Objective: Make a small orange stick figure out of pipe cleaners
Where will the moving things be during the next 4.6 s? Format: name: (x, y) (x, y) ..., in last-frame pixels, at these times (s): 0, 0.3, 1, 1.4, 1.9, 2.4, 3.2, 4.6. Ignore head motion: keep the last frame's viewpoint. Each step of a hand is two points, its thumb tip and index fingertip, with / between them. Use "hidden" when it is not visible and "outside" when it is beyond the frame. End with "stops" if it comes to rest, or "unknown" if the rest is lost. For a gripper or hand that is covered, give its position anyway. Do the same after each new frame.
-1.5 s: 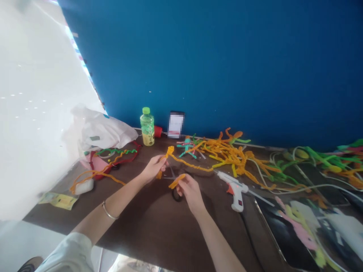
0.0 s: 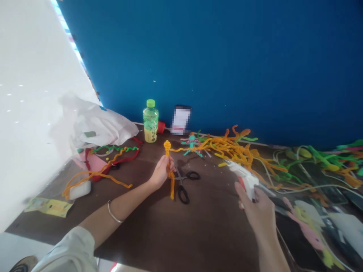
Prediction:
short folded orange pipe cleaner: (172, 189) (172, 189) (172, 189) (172, 189) (172, 189) (172, 189) (172, 189) (172, 177)
white hot glue gun: (246, 179) (214, 165) (198, 158) (198, 159) (198, 159) (199, 159) (198, 160) (236, 185)
right hand: (231, 184)/(238, 193) (204, 173)/(215, 173) (193, 167)/(202, 162) (193, 168)/(202, 163) (196, 168)/(203, 163) (194, 169)/(203, 164) (194, 170)/(201, 166) (172, 175)/(174, 177)

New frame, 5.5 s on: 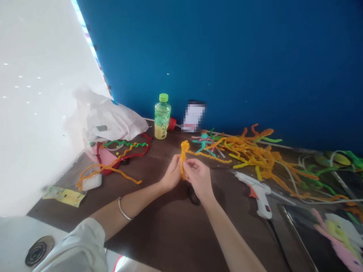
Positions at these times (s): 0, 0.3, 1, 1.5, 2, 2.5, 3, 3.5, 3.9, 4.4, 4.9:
orange pipe cleaner figure with coiled head: (184, 152) (186, 153) (189, 153) (189, 153) (189, 155) (189, 155) (190, 156) (192, 157) (191, 163) stops
short folded orange pipe cleaner: (183, 166) (185, 167) (189, 163) (189, 162) (189, 163) (185, 160) (185, 159) (186, 161) hidden hidden hidden
left hand: (184, 158)/(184, 160) (185, 160)/(187, 161) (191, 167)/(190, 160) (192, 169)/(191, 160) (191, 166)/(191, 162) (186, 160)/(188, 164) (184, 157)/(183, 166) (186, 160)/(189, 165) (189, 162)/(191, 164) (190, 167)/(192, 167) (191, 166)/(192, 167)
right hand: (183, 162)/(186, 164) (185, 161)/(187, 164) (188, 161)/(191, 164) (188, 161)/(190, 163) (188, 163)/(190, 164) (188, 162)/(190, 165) (190, 164)/(191, 166) (191, 164)/(195, 158) (194, 165)/(193, 161) (196, 167)/(193, 164) (197, 167)/(193, 163)

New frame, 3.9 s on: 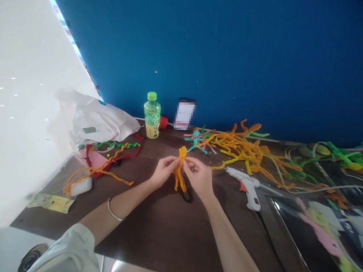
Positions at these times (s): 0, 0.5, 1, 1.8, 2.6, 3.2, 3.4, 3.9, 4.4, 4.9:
left hand: (179, 161)/(182, 162) (181, 165)/(183, 165) (182, 164)/(183, 165) (183, 165)/(182, 165) (183, 167)/(183, 167) (184, 168)/(183, 169) (184, 168)/(183, 169) (183, 168)/(183, 170) stops
right hand: (184, 163)/(184, 159) (187, 165)/(185, 161) (188, 165)/(184, 161) (185, 164)/(186, 167) stops

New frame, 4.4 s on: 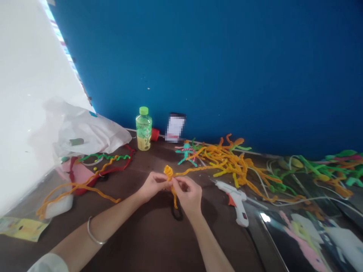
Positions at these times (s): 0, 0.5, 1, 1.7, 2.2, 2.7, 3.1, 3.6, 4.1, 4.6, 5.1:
left hand: (173, 183)/(172, 187) (173, 183)/(173, 187) (173, 183)/(173, 186) (174, 183)/(173, 187) (174, 183)/(173, 188) (174, 183)/(172, 189) (174, 182)/(172, 189) (172, 178)/(177, 179) (172, 179)/(175, 182) (171, 181)/(173, 185) (170, 181)/(173, 184)

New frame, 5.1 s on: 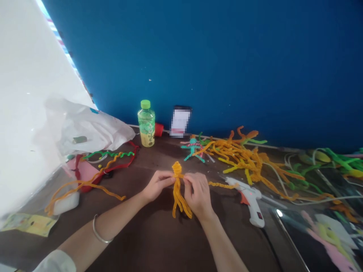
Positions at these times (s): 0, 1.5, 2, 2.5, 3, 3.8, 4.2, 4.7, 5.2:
orange pipe cleaner figure with coiled head: (178, 176) (176, 179) (175, 183) (173, 185) (174, 184) (175, 180) (175, 181) (177, 178) (177, 178)
left hand: (176, 180)/(179, 183) (175, 178)/(177, 167) (175, 181)/(179, 170) (173, 186)/(181, 172) (173, 186)/(180, 168) (173, 177)/(176, 166) (173, 178)/(178, 166) (174, 178)/(177, 171) (175, 177)/(177, 172)
right hand: (186, 180)/(183, 179) (181, 179)/(182, 180) (179, 182)/(180, 182) (178, 183)/(179, 184) (179, 181)/(179, 183) (181, 178)/(180, 178) (176, 180)/(180, 178) stops

